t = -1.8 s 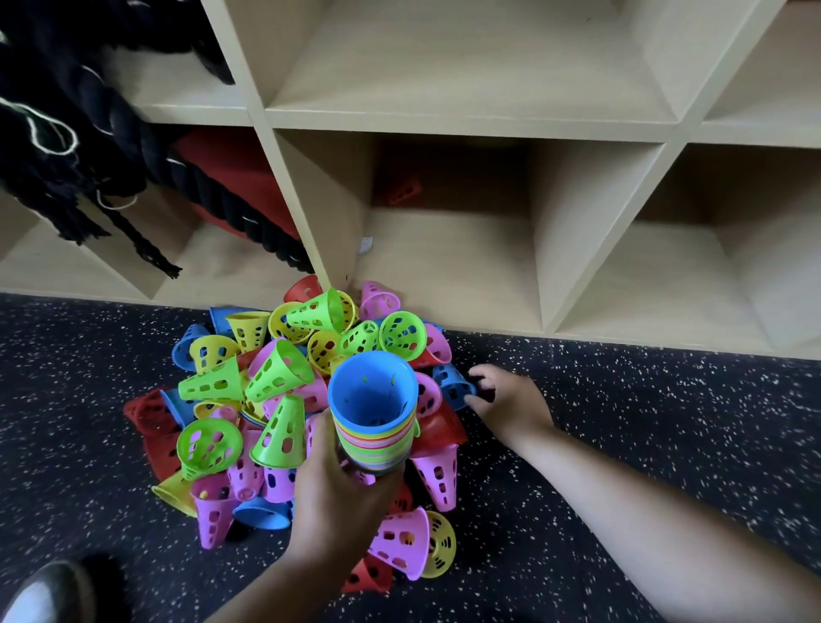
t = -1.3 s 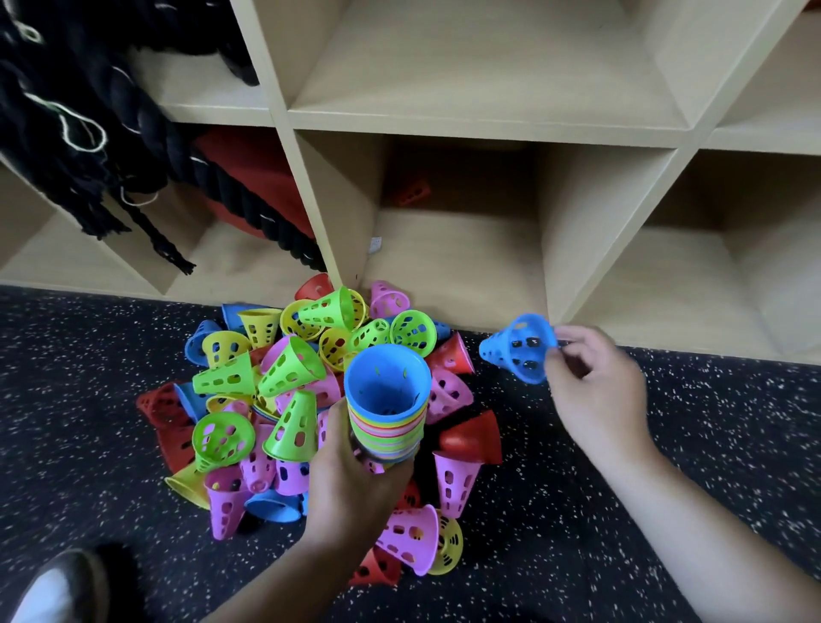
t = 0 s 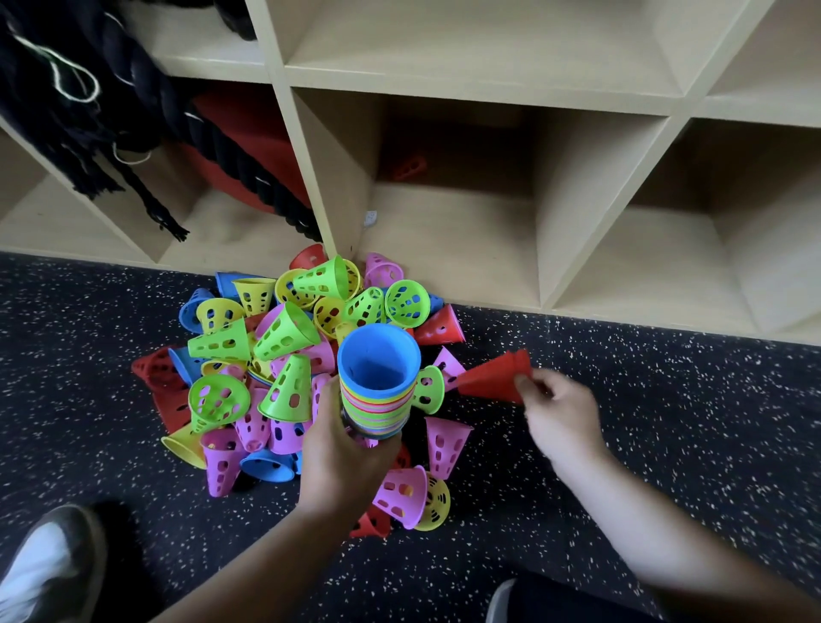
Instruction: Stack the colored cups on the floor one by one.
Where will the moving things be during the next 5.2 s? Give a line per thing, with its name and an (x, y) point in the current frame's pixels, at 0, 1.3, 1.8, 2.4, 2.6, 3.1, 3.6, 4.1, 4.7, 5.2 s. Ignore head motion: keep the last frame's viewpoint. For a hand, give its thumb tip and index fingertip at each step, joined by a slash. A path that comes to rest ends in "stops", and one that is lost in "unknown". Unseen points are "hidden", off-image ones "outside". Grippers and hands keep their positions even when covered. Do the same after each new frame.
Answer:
stack of colored cups: (378, 385) (389, 389) (374, 395) (402, 404) (401, 394) (382, 387) (368, 378) (388, 370) (378, 366) (391, 384)
red cup: (498, 378) (392, 359) hidden hidden hidden hidden hidden hidden hidden hidden
pink cup: (449, 369) (478, 300) (377, 360) (407, 370) (405, 360) hidden hidden hidden hidden hidden
pink cup: (445, 444) (445, 444) (445, 444) (493, 346) (458, 294) (383, 354) (370, 346) hidden hidden hidden
green cup: (428, 389) (428, 389) (428, 389) (428, 389) (428, 389) (428, 389) (442, 337) (390, 335) (379, 331) hidden
nested red and pink cups: (440, 328) (440, 328) (440, 328) (440, 328) (440, 328) (440, 328) (440, 328) (440, 328) (450, 323) (377, 342)
left hand: (411, 424)/(371, 382) (409, 432)/(377, 386) (400, 439)/(366, 391) (418, 451)/(387, 398) (420, 436)/(387, 387) (406, 431)/(374, 380) (398, 423)/(361, 381) (407, 414)/(375, 371) (402, 414)/(367, 363) (410, 435)/(377, 386)
right hand: (520, 373)/(517, 368) (519, 313)/(509, 301) (457, 429)/(453, 402) (537, 369)/(533, 354) (498, 328)/(495, 312) (456, 362)/(457, 345) (474, 340)/(467, 339) (480, 285)/(474, 268) (471, 320)/(464, 324) (416, 360)/(404, 325)

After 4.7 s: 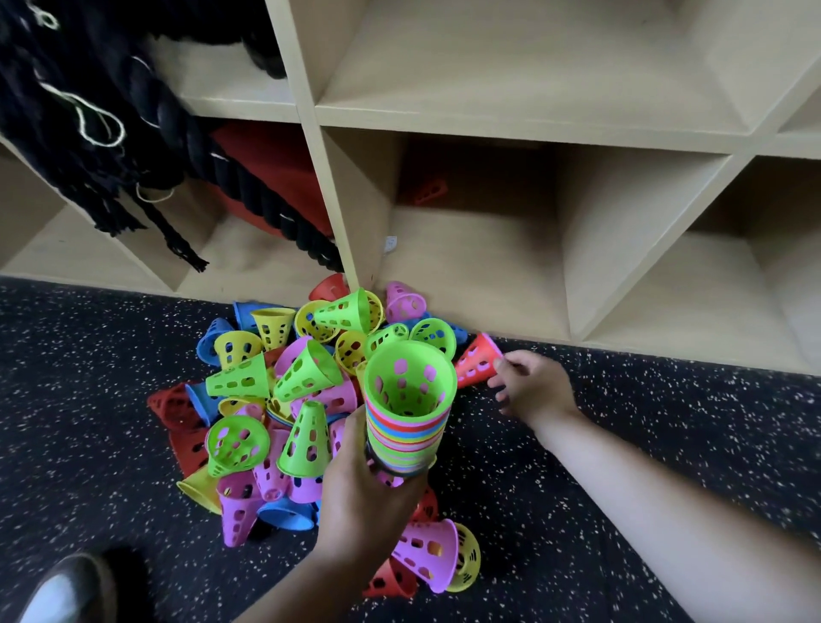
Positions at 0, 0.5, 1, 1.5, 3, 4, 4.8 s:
stack of colored cups: (407, 415) (424, 440) (355, 481) (365, 473) (393, 468) (390, 466) (332, 460)
nested red and pink cups: (478, 361) (425, 425) (354, 429) (364, 425) hidden hidden hidden
yellow cup: (466, 557) (466, 557) (466, 557) (451, 561) (398, 420) (396, 421) hidden
pink cup: (428, 552) (428, 552) (428, 552) (428, 552) (428, 552) (427, 407) (323, 427)
left hand: (433, 469)/(396, 412) (444, 497)/(409, 443) (396, 542)/(351, 501) (400, 535)/(359, 485) (414, 525)/(372, 463) (408, 517)/(370, 474) (377, 522)/(333, 470)
right hand: (501, 359)/(494, 362) (473, 451)/(457, 408) (442, 577)/(458, 519) (445, 546)/(447, 552) (505, 390)/(481, 392) (462, 406)/(452, 370) (385, 505)/(399, 489)

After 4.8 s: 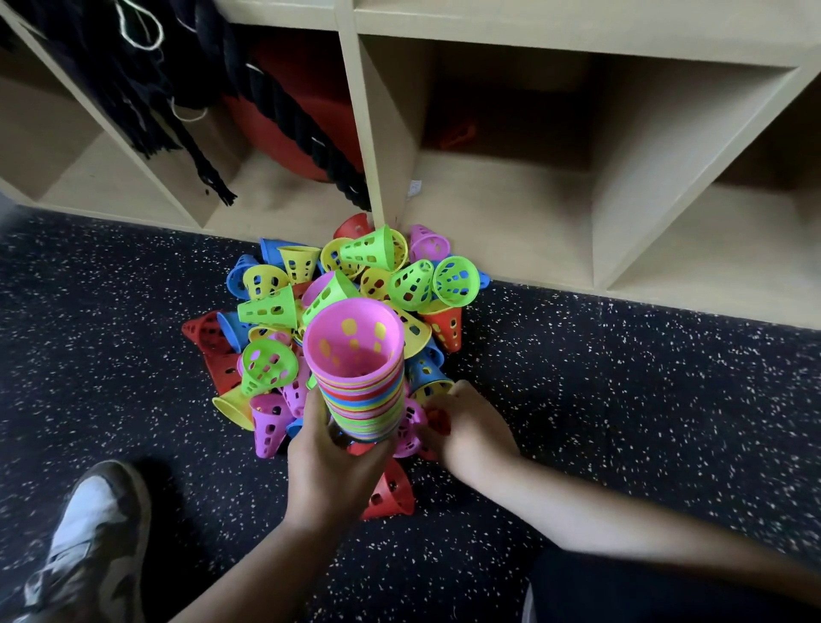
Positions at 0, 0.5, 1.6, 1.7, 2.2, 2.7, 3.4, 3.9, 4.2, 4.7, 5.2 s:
stack of colored cups: (361, 376) (391, 374) (439, 378) (433, 381) (420, 386) (435, 385) (406, 385) (384, 390) (396, 390) (435, 379) (442, 397)
pink cup: (354, 343) (392, 340) hidden hidden hidden hidden hidden hidden hidden hidden hidden
pink cup: (409, 428) (523, 368) (446, 348) (438, 353) (425, 359) (441, 359) hidden hidden hidden hidden hidden
red cup: (434, 429) (434, 429) (434, 429) (504, 419) (517, 413) (597, 324) (410, 361) (382, 368) (396, 369) (441, 348) hidden
green cup: (455, 281) (455, 281) (455, 281) (455, 281) (455, 281) (455, 281) (455, 281) (455, 281) (455, 282) (581, 227) (449, 373)
left hand: (401, 434)/(362, 385) (422, 430)/(390, 383) (455, 429)/(424, 374) (451, 430)/(420, 376) (440, 438)/(406, 384) (451, 440)/(421, 389) (439, 438)/(402, 382) (426, 441)/(392, 388) (436, 446)/(402, 390) (454, 427)/(423, 375) (462, 440)/(422, 390)
right hand: (407, 425)/(420, 414) (549, 367)/(540, 359) (520, 408)/(528, 370) (496, 429)/(508, 383) (501, 427)/(520, 403) (595, 373)/(602, 329) (532, 294)/(541, 256) (469, 271)/(474, 239) (475, 276)/(473, 271) (627, 204)/(604, 182) (575, 285)/(551, 283)

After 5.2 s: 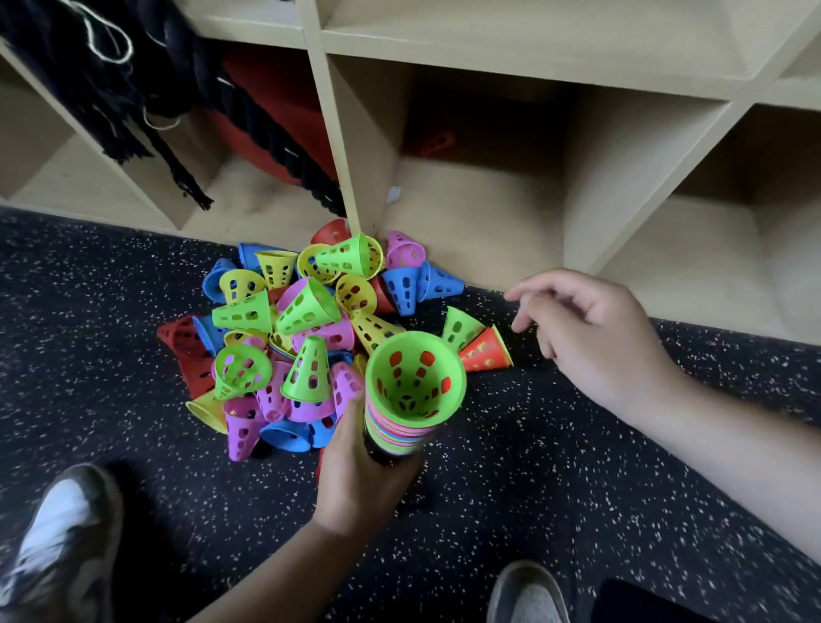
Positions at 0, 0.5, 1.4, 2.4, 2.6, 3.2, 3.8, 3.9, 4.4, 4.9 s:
stack of colored cups: (408, 402) (365, 401) (398, 396) (398, 401) (396, 416) (286, 382) (320, 389) (327, 389) (397, 382) (406, 348)
green cup: (416, 379) (362, 378) hidden hidden hidden hidden hidden hidden hidden hidden
nested red and yellow cups: (486, 351) (487, 384) (403, 370) (405, 380) (390, 394) hidden hidden hidden hidden hidden
green cup: (460, 329) (460, 329) (460, 329) (471, 235) (409, 325) (268, 349) (314, 360) (323, 361) (407, 347) hidden
nested blue and yellow cups: (423, 393) (423, 393) (423, 393) (423, 393) (423, 393) (423, 393) (409, 386) (422, 389) (518, 209) (416, 308)
left hand: (426, 443)/(388, 395) (398, 455)/(365, 414) (416, 450)/(389, 395) (420, 452)/(382, 390) (423, 451)/(383, 389) (350, 444)/(312, 408) (369, 452)/(328, 409) (374, 451)/(333, 405) (407, 440)/(372, 383) (418, 419)/(392, 362)
right hand: (526, 298)/(504, 296) (499, 375)/(503, 377) (455, 306)/(444, 292) (520, 258)/(512, 257) (444, 378)/(434, 334) (435, 384)/(429, 359) (431, 378)/(435, 377) (445, 372)/(448, 373) (565, 180)/(546, 180) (486, 325)/(464, 298)

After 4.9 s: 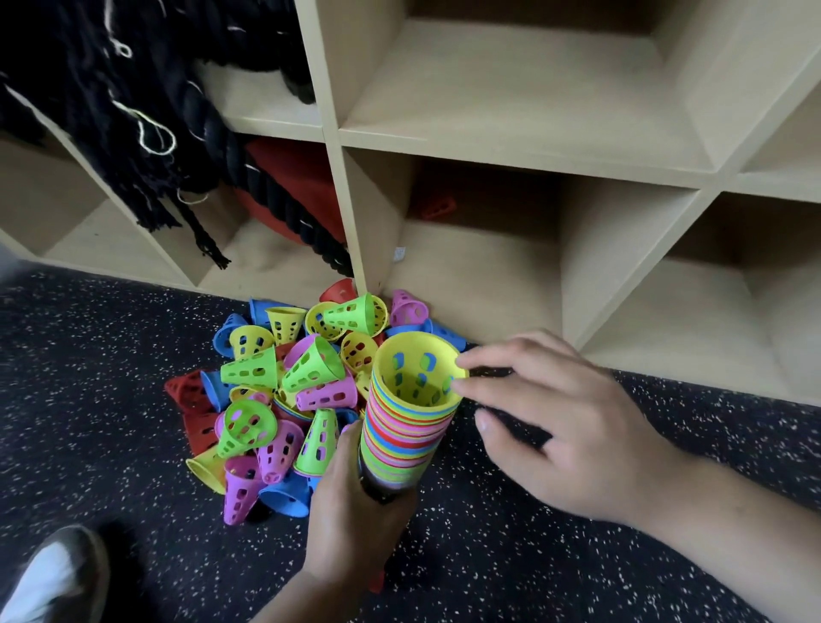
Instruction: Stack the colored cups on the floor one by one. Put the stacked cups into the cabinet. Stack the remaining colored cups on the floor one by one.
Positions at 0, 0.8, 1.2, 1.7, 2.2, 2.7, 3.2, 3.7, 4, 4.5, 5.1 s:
stack of colored cups: (408, 414) (434, 128) outside outside outside (421, 98) stops
red cup: (355, 575) (355, 575) (355, 575) (355, 575) (355, 575) (355, 575) (355, 575) (371, 525) (386, 494) (415, 449) (420, 435)
red cup: (347, 536) (347, 536) (347, 536) (347, 536) (347, 536) (347, 536) (347, 536) hidden hidden hidden (391, 441)
left hand: (419, 486)/(393, 427) (424, 242)/(353, 166) outside outside outside (401, 336)/(397, 284) (378, 563)/(367, 478) (377, 550)/(370, 528) (402, 520)/(391, 507) (425, 467)/(415, 453) (426, 455)/(410, 438)
right hand: (483, 398)/(462, 371) (528, 148)/(575, 23) (480, 102)/(504, 44) (427, 79)/(449, 63) (467, 53)/(508, 19) (468, 356)/(481, 283) (432, 451)/(435, 395) (435, 471)/(435, 420) (441, 487)/(436, 442) (429, 497)/(424, 407) (425, 478)/(419, 401)

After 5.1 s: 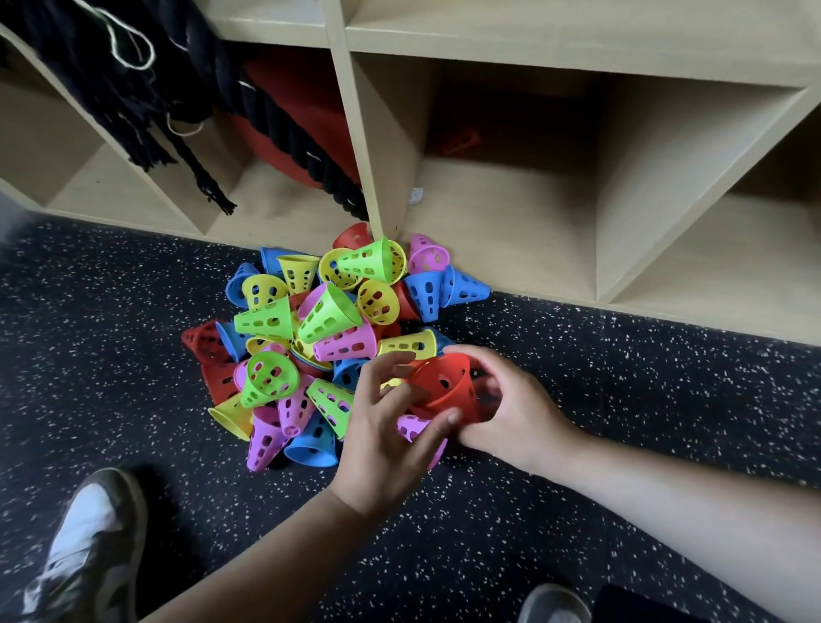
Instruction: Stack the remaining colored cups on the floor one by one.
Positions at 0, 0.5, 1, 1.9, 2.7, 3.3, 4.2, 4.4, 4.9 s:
red cup: (449, 387) (476, 374) (471, 370) (471, 350) (392, 379) (366, 402) hidden hidden hidden
red cup: (417, 392) (429, 398) (422, 378) (438, 396) hidden hidden hidden hidden hidden
pink cup: (422, 435) (422, 435) (422, 435) (422, 435) (422, 435) (448, 408) (386, 386) (377, 378) (368, 362)
blue cup: (441, 343) (441, 343) (441, 343) (441, 343) (441, 343) (441, 343) (441, 343) (415, 346) hidden
left hand: (453, 406)/(435, 388) (410, 419)/(429, 354) (443, 428)/(451, 374) (452, 408)/(437, 368) (415, 412)/(393, 366) (383, 436)/(357, 387) (419, 418)/(397, 373) (412, 416)/(390, 372) (413, 401)/(393, 355)
right hand: (452, 429)/(444, 350) (458, 404)/(460, 357) (451, 399)/(454, 359) (456, 381)/(454, 341) (462, 397)/(463, 336) (467, 390)/(468, 392) (468, 359)/(459, 326) (466, 359)/(463, 353) (447, 330)/(436, 325)

